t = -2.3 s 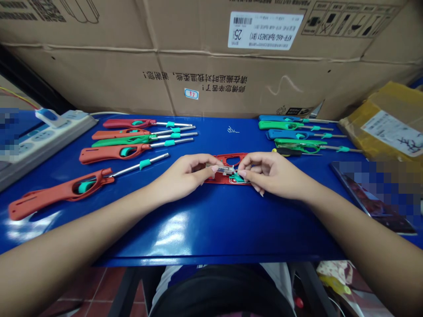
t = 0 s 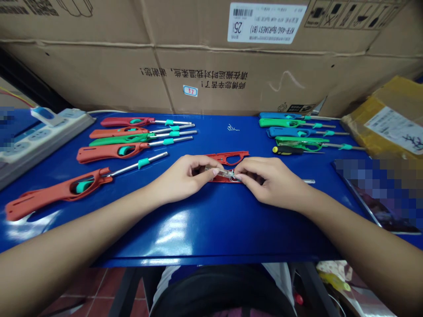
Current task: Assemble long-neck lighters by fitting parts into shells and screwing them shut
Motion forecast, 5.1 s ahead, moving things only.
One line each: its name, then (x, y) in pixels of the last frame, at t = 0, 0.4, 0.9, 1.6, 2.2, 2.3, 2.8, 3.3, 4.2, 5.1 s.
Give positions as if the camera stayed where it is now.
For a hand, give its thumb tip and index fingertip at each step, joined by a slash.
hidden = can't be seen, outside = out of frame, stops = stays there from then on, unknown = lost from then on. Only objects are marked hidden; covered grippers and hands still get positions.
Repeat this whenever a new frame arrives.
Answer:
clear lighter gas tank: (222, 173) (223, 167) (223, 166) (223, 174) (219, 165) (219, 167) (220, 172) (217, 173) (217, 171) (213, 176)
left hand: (223, 171)/(226, 173) (223, 168)/(225, 170) (222, 166)/(224, 170) (224, 173)/(229, 175) (220, 170)/(228, 165) (218, 171)/(229, 166) (218, 176)/(227, 171) (220, 177)/(226, 174) (221, 174)/(225, 168) (214, 180)/(218, 176)
right hand: (240, 175)/(235, 180) (240, 172)/(236, 174) (240, 169)/(237, 173) (242, 175)/(236, 181) (239, 173)/(233, 172) (240, 173)/(234, 172) (239, 176)/(235, 175) (238, 177)/(234, 177) (239, 173)/(235, 176) (240, 169)/(235, 169)

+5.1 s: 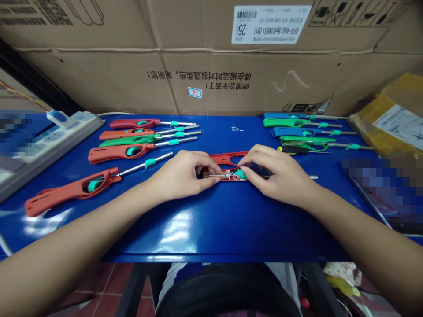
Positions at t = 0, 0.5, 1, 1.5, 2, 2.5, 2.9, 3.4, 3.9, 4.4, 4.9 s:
clear lighter gas tank: (217, 175) (220, 177) (221, 178) (225, 179) (227, 180) hidden hidden hidden hidden hidden hidden
left hand: (219, 180)/(222, 175) (219, 177)/(221, 175) (218, 176)/(220, 174) (224, 182)/(234, 178) (224, 182)/(234, 179) (224, 181)/(237, 180) stops
right hand: (244, 169)/(240, 168) (243, 178)/(234, 178) (243, 183)/(227, 174) (264, 169)/(259, 170) (250, 181)/(252, 178) (252, 181)/(252, 180) (251, 178)/(254, 179) (252, 177)/(252, 178) (255, 176)/(251, 178) (261, 176)/(255, 177) (262, 170)/(260, 171)

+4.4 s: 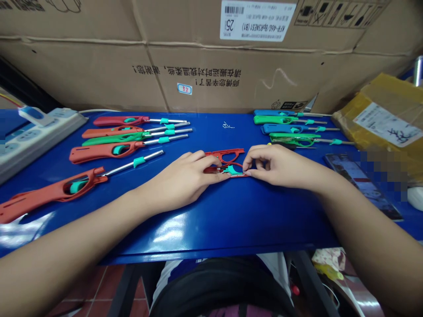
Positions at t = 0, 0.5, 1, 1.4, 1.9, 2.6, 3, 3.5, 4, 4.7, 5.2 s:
red lighter shell cover: (219, 155) (219, 155) (219, 155) (219, 155) (221, 154) (222, 149) (223, 147) (222, 155) (222, 171) stops
left hand: (211, 179)/(232, 176) (212, 179)/(230, 176) (211, 179)/(231, 176) (212, 179)/(231, 174) (217, 177)/(228, 170) (214, 178)/(223, 177) (215, 179)/(224, 177) (210, 163)/(219, 148) (210, 176)/(217, 166) (212, 180)/(217, 170) (211, 180)/(217, 171)
right hand: (251, 172)/(246, 173) (252, 166)/(251, 167) (249, 172)/(250, 173) (244, 174)/(250, 173) (247, 157)/(235, 158) (245, 159)/(246, 158) (245, 157)/(245, 156) (243, 147)/(242, 142) (236, 178)/(235, 166) stops

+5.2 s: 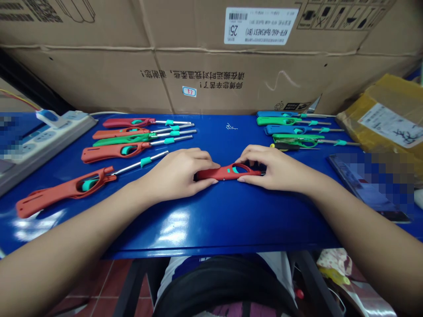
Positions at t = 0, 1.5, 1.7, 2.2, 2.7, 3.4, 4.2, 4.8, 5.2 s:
red lighter shell cover: (226, 173) (225, 171) (225, 172) (226, 169) (225, 166) (226, 166) (226, 165) (220, 157) (224, 155)
left hand: (214, 180)/(220, 171) (213, 179)/(219, 170) (214, 179)/(219, 171) (211, 180)/(216, 170) (217, 173)/(218, 167) (215, 173)/(218, 168) (219, 180)/(223, 166) (204, 157)/(213, 153) (221, 179)/(226, 175)
right hand: (240, 179)/(237, 168) (241, 177)/(236, 167) (240, 178)/(236, 168) (241, 177)/(232, 167) (239, 172)/(232, 168) (240, 174)/(233, 167) (241, 168)/(235, 166) (242, 172)/(236, 168) (241, 178)/(234, 180)

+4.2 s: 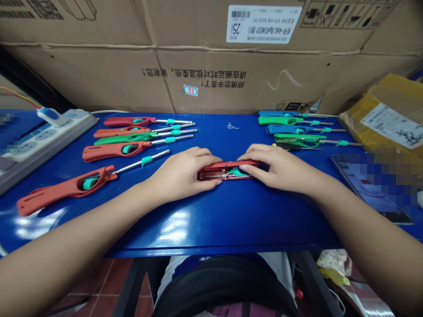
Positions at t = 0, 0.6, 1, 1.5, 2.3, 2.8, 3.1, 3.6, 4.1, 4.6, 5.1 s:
red lighter shell cover: (227, 165) (221, 157) (225, 154) stops
left hand: (220, 179)/(224, 165) (205, 156)/(214, 153) (222, 178)/(227, 174) (220, 178)/(228, 177) (221, 177)/(230, 175) (220, 178)/(234, 175) (221, 179)/(233, 175) (222, 181)/(236, 178) (220, 181)/(235, 181) stops
right hand: (242, 168)/(236, 166) (243, 171)/(237, 168) (242, 177)/(235, 180) (239, 176)/(235, 178) (242, 173)/(238, 173) (254, 172)/(253, 172) (252, 171)/(251, 172) (250, 175)/(249, 177) (247, 178)/(244, 180) stops

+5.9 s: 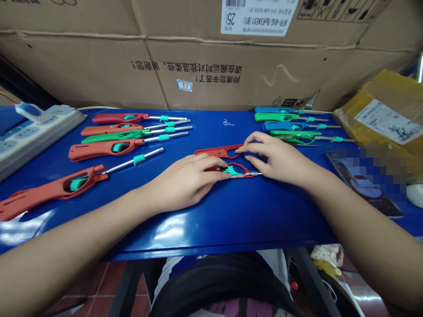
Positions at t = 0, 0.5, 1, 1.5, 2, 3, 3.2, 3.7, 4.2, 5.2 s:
red lighter shell cover: (221, 152) (225, 154) (224, 153) (225, 146) (223, 158) (220, 172) (221, 172) (221, 172) (222, 168) (223, 162)
left hand: (216, 180)/(232, 178) (216, 182)/(233, 177) (218, 183)/(232, 179) (210, 158)/(224, 134) (217, 171)/(218, 153) (209, 179)/(211, 168) (209, 180)/(211, 169) (208, 181)/(211, 171) (215, 177)/(208, 171) (220, 175)/(227, 159)
right hand: (247, 158)/(236, 154) (244, 161)/(243, 162) (244, 159)/(245, 160) (247, 140)/(254, 140) (240, 156)/(233, 148) (236, 181)/(229, 166) (237, 181)/(230, 166) (235, 180)/(232, 168) (233, 174)/(227, 170) (236, 167)/(223, 155)

